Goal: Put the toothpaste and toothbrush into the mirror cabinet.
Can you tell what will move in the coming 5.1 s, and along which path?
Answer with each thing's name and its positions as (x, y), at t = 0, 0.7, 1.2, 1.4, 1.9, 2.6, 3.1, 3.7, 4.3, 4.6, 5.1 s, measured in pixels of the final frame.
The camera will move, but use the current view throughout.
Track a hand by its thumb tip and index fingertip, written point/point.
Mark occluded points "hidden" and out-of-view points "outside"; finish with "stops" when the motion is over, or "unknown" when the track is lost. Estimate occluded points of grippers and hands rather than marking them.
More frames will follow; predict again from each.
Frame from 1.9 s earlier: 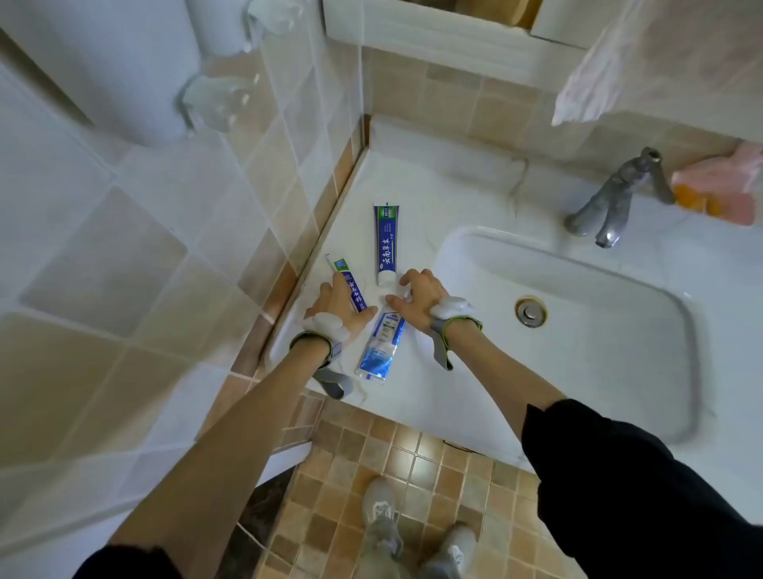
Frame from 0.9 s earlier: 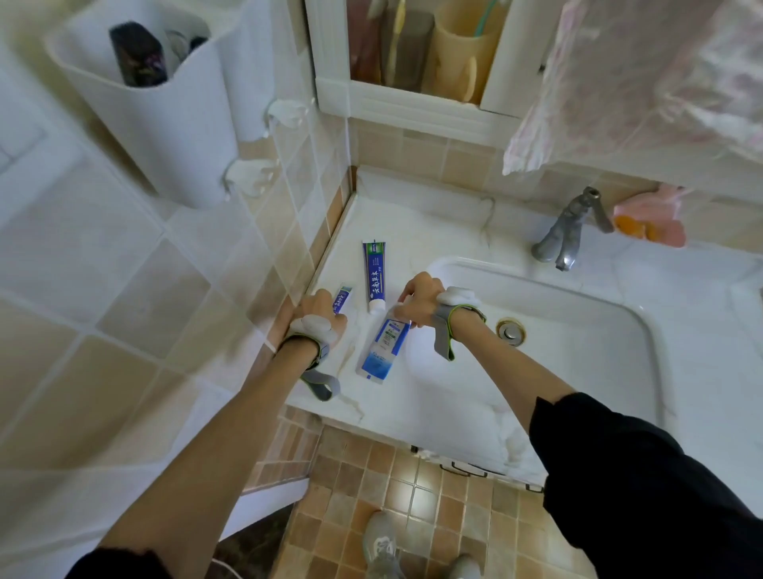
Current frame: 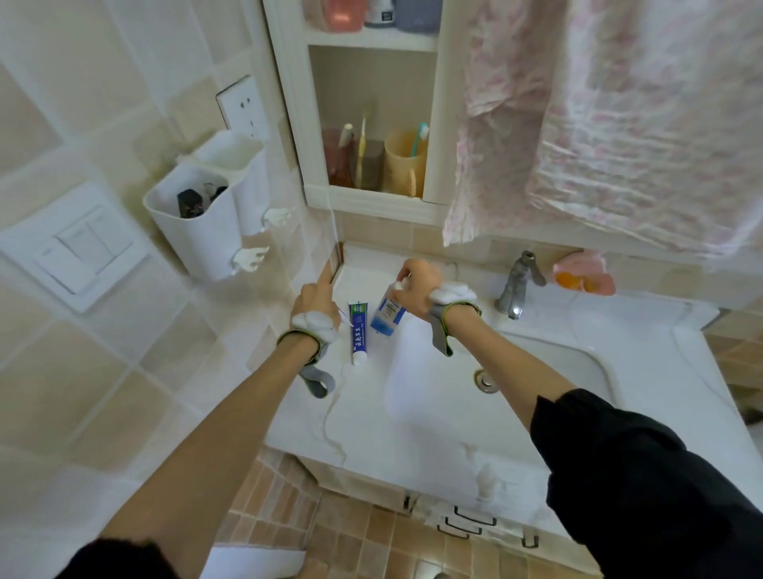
small dark blue toothpaste tube: (342, 314) hidden hidden hidden hidden hidden hidden hidden hidden (342, 139) (335, 145)
light blue and silver toothpaste tube: (390, 310) (391, 216) (384, 148) (380, 136) (374, 143) (369, 153) (365, 162) (366, 161) stops
left hand: (324, 301)/(326, 285) (335, 200)/(334, 206) (325, 112)/(323, 118) (324, 95)/(321, 95) (317, 111)/(320, 105) (329, 138)/(329, 120) (336, 138)/(327, 127) (336, 132)/(331, 125) (332, 122)/(331, 114) (337, 130)/(332, 121) (350, 176)/(349, 167)
right hand: (393, 291)/(403, 287) (415, 194)/(426, 189) (406, 120)/(419, 113) (394, 102)/(409, 97) (384, 100)/(397, 98) (385, 111)/(382, 97) (376, 127)/(370, 114) (372, 130)/(375, 118) (378, 130)/(383, 111) (384, 134)/(385, 120) (406, 180)/(407, 167)

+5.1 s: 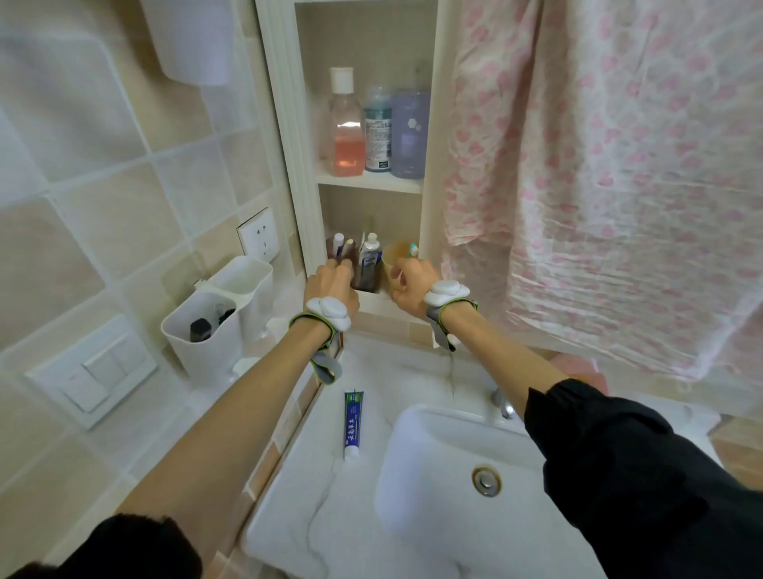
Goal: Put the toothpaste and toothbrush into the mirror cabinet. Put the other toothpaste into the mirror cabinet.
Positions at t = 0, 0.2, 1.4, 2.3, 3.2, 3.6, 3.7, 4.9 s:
large dark blue and green toothpaste tube: (353, 424) (353, 424) (353, 424) (350, 417) (363, 389) (375, 365) (376, 359) (387, 266)
left hand: (346, 287)/(346, 278) (350, 307)/(349, 297) (318, 411)/(321, 405) (311, 421)/(312, 415) (320, 391)/(322, 384) (332, 364)/(332, 354) (335, 357)/(334, 345) (341, 262)/(341, 249)
right hand: (397, 290)/(398, 278) (393, 309)/(397, 295) (353, 419)/(361, 410) (348, 442)/(359, 425) (375, 389)/(374, 396) (379, 368)/(386, 369) (378, 363)/(388, 363) (399, 253)/(414, 258)

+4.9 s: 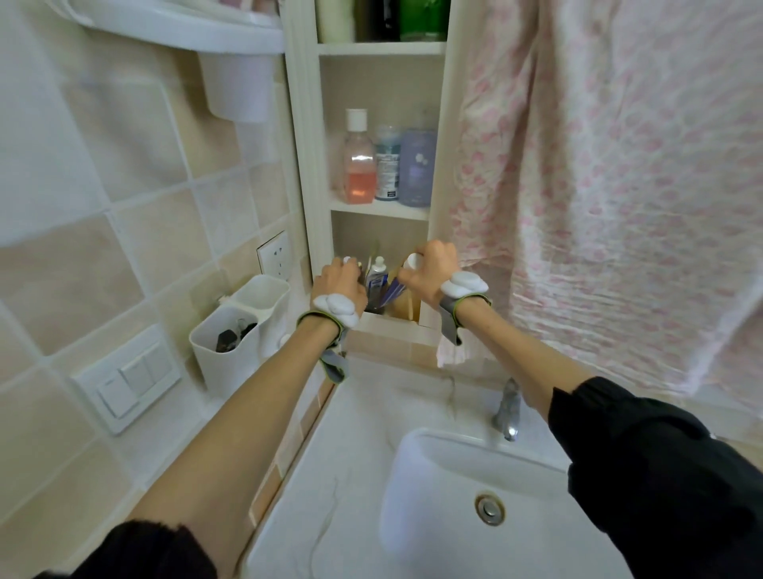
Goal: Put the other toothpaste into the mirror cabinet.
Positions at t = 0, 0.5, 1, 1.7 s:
large dark blue and green toothpaste tube: (396, 286) (402, 260) (399, 271) hidden
left hand: (354, 282)/(353, 271) (355, 254)/(351, 246) (358, 250)/(354, 243) (355, 261)/(353, 256)
right hand: (408, 274)/(421, 279) (412, 247)/(425, 247) (407, 254)/(413, 255) (404, 270)/(408, 270)

